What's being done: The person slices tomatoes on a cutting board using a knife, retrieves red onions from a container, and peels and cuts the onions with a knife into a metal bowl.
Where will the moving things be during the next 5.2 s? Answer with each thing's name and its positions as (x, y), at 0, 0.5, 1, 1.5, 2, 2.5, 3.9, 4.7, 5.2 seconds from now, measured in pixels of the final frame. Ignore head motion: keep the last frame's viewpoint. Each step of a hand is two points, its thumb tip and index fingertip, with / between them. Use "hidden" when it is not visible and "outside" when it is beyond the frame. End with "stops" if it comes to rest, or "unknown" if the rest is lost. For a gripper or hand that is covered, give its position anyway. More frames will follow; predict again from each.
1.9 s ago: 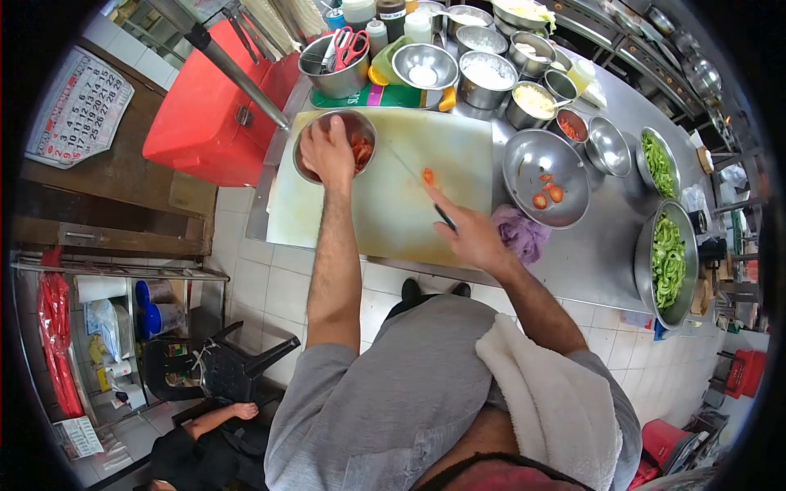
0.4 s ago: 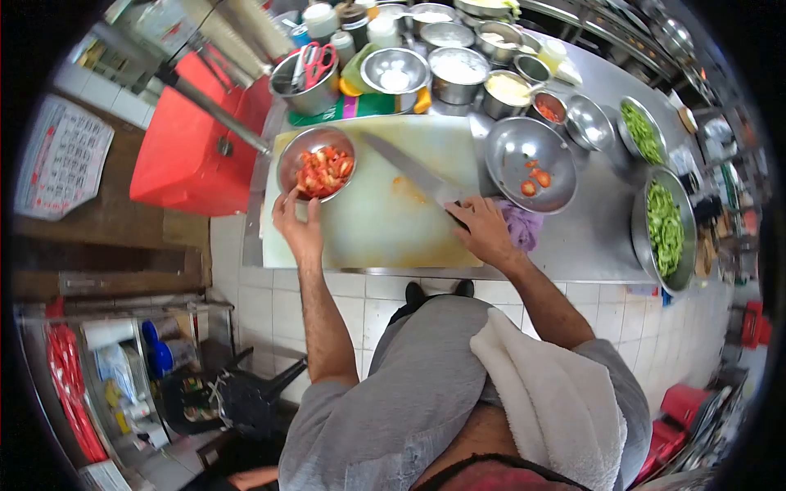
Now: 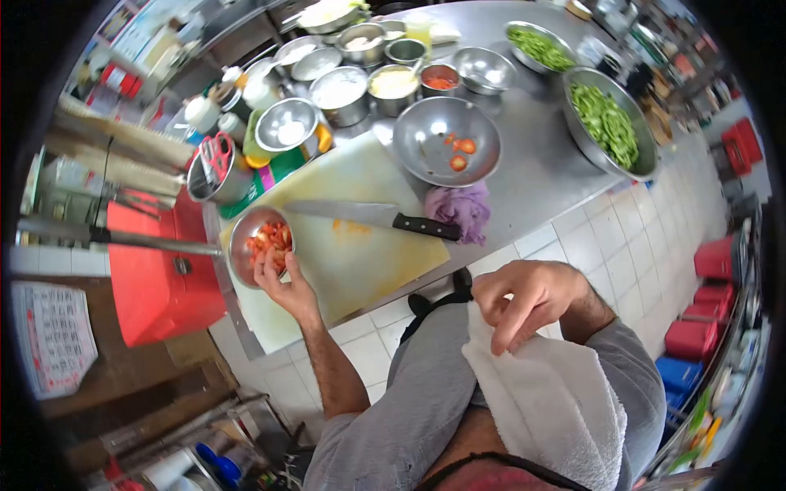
left hand: (289, 255)/(271, 248) (421, 222)/(411, 208) (610, 228)/(611, 217) (665, 227)/(666, 221) (697, 207)/(698, 203) (712, 208)/(712, 204) (706, 105)/(706, 98) (693, 88)/(704, 91) (692, 94)/(693, 95)
right hand: (515, 360)/(497, 351) (697, 420)/(694, 402) unknown

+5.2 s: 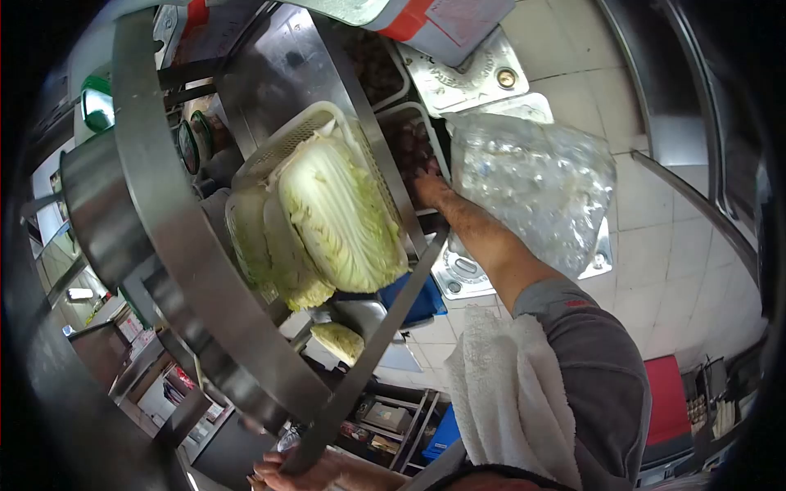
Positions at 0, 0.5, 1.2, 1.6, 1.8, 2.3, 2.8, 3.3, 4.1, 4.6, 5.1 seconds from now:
red onion: hidden hidden hidden (417, 140) (483, 169) (486, 474) (339, 471) (296, 437) (268, 400) (235, 378) (217, 360)
red onion: hidden hidden hidden (433, 174) (543, 254) outside outside (286, 472) (232, 407) (201, 373) (175, 341)
left hand: (262, 475)/(258, 473) (277, 458)/(284, 455) (267, 447)/(276, 438) (283, 440)/(263, 467) (283, 429)/(269, 485) (340, 479)/outside (349, 474)/(328, 464) (297, 442)/(288, 428) (265, 402)/(268, 398) (233, 379)/(234, 376) (215, 361)/(216, 359)
right hand: (419, 194)/(414, 187) (408, 196)/(409, 178) (392, 155)/(395, 132) (412, 155)/(410, 134) (500, 185)/(480, 143) (495, 487)/(486, 460) (340, 482)/(331, 464) (290, 441)/(289, 428) (239, 386)/(241, 383) (204, 359)/(203, 352) (179, 331)/(176, 329)

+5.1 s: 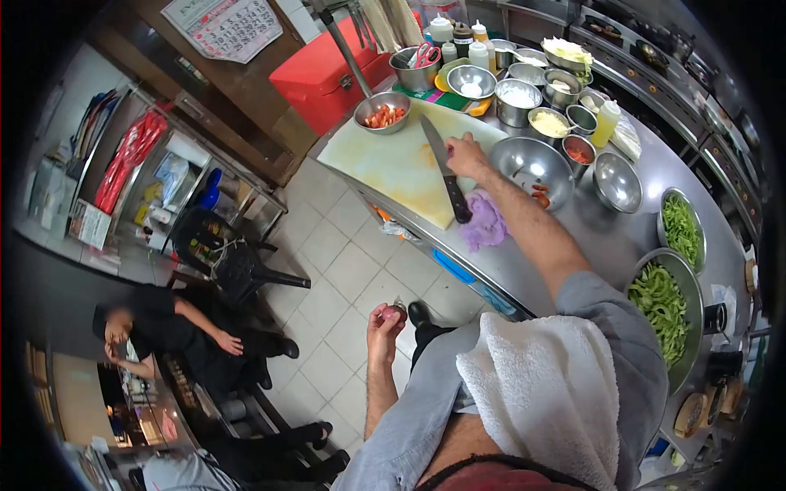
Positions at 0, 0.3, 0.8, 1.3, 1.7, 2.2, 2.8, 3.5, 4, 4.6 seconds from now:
large chef's knife with black handle: (445, 166) (445, 166) (445, 166) (450, 155) (463, 132) (482, 141) (474, 136) (492, 130) (502, 128) (510, 144)
red onion: (393, 315) (365, 242) (375, 167) (412, 163) (443, 145) (465, 148) (479, 153) (485, 149) (493, 154) (495, 156)
red onion: (452, 151) (469, 136) (492, 115) stops
left hand: (392, 313)/(384, 305) (367, 245)/(363, 231) (376, 175)/(377, 157) (404, 159)/(411, 153) (433, 135)/(446, 139) (460, 135)/(473, 142) (474, 144)/(485, 148) (481, 138)/(489, 137) (490, 145)/(498, 141) (494, 141)/(505, 153)
right hand: (452, 161)/(447, 147) (469, 140)/(468, 130) (438, 165)/(448, 145) (454, 184)/(462, 162) (453, 152)/(473, 143) (470, 162)/(488, 155) (469, 167)/(496, 158) (478, 157)/(498, 151) (485, 154)/(505, 149) (507, 162)/(512, 162)

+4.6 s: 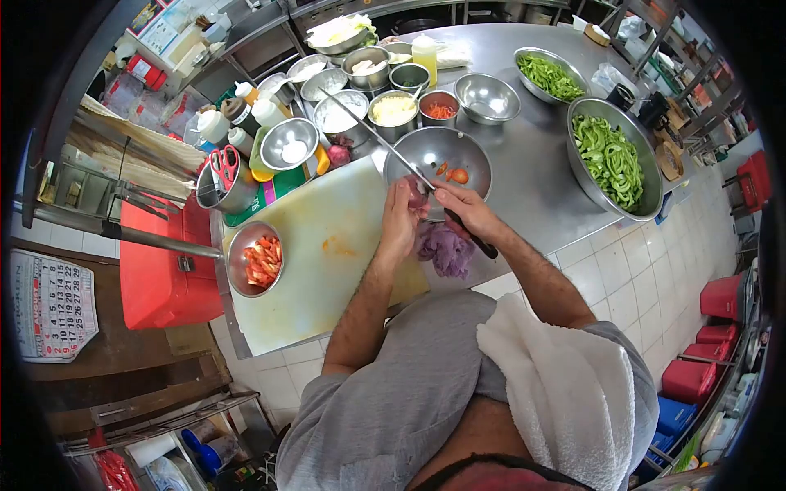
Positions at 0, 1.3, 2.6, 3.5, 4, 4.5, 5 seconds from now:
large chef's knife with black handle: (409, 167) (437, 159) (387, 180) (456, 144) (438, 147) (396, 177) (391, 178)
red onion: (414, 193) (396, 200) (409, 201) (421, 182) (423, 180) (414, 192) (406, 197)
left hand: (400, 181)/(416, 180) (389, 198)/(390, 184) (415, 202)/(403, 187) (405, 182)/(424, 176) (419, 183)/(423, 174) (416, 193)/(410, 177) (416, 198)/(404, 184)
right hand: (439, 190)/(429, 182) (455, 183)/(453, 172) (429, 219)/(428, 184) (466, 178)/(457, 177) (453, 195)/(460, 163) (437, 216)/(438, 181) (429, 213)/(428, 183)

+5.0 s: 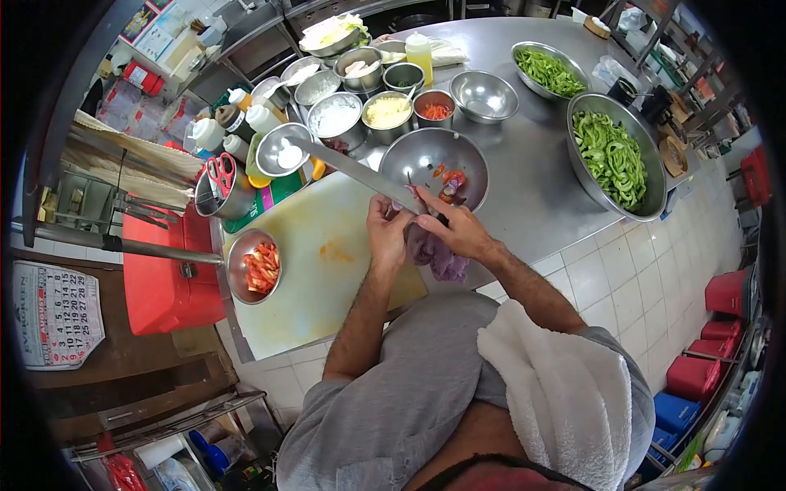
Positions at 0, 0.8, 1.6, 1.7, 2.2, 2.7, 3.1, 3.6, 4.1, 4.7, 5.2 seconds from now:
large chef's knife with black handle: (383, 185) (422, 160) (403, 177) (430, 166) (404, 165) (382, 187) (433, 160) (421, 162) (431, 165) (400, 183) (379, 196)
right hand: (422, 222)/(422, 189) (444, 183)/(445, 177) (436, 204)/(429, 180) (442, 185)/(432, 178) (438, 197)/(441, 176) (425, 220)/(428, 187) (449, 178)/(431, 182) (455, 184)/(440, 178) (447, 184)/(435, 188) (438, 219)/(432, 195) (426, 231)/(424, 192)

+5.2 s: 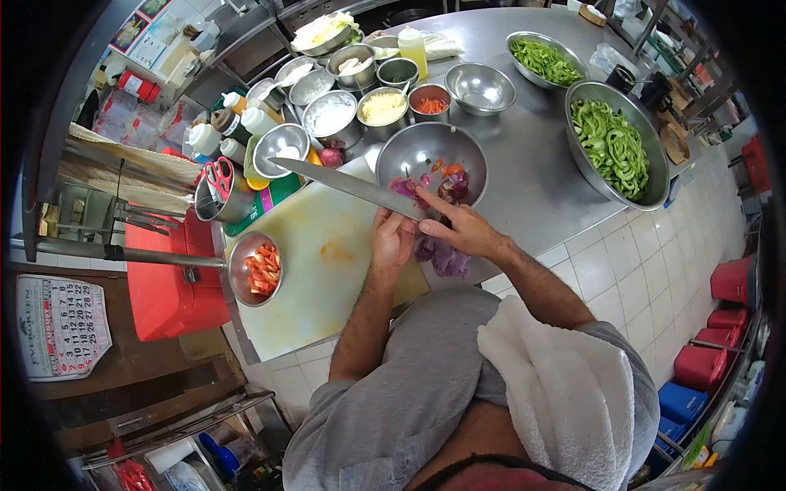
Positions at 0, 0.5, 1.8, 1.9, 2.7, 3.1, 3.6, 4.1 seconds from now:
large chef's knife with black handle: (375, 194) (375, 182) (381, 164) (378, 179) (444, 143) (420, 166) (394, 167) (411, 157)
red onion: (400, 204) (399, 200) (403, 193) (400, 197) (398, 195) (408, 188) (409, 195) (405, 187)
left hand: (401, 204)/(399, 179) (400, 201)/(397, 176) (409, 194)/(401, 167) (406, 195)/(402, 170) (397, 200)/(392, 176) (405, 187)/(398, 174) (415, 194)/(400, 186) (402, 191)/(391, 180)
right hand: (423, 228)/(420, 188) (425, 218)/(419, 182) (427, 206)/(428, 167) (427, 214)/(428, 178) (454, 159)/(444, 171) (439, 187)/(436, 170) (430, 208)/(430, 181) (430, 183)/(425, 170)

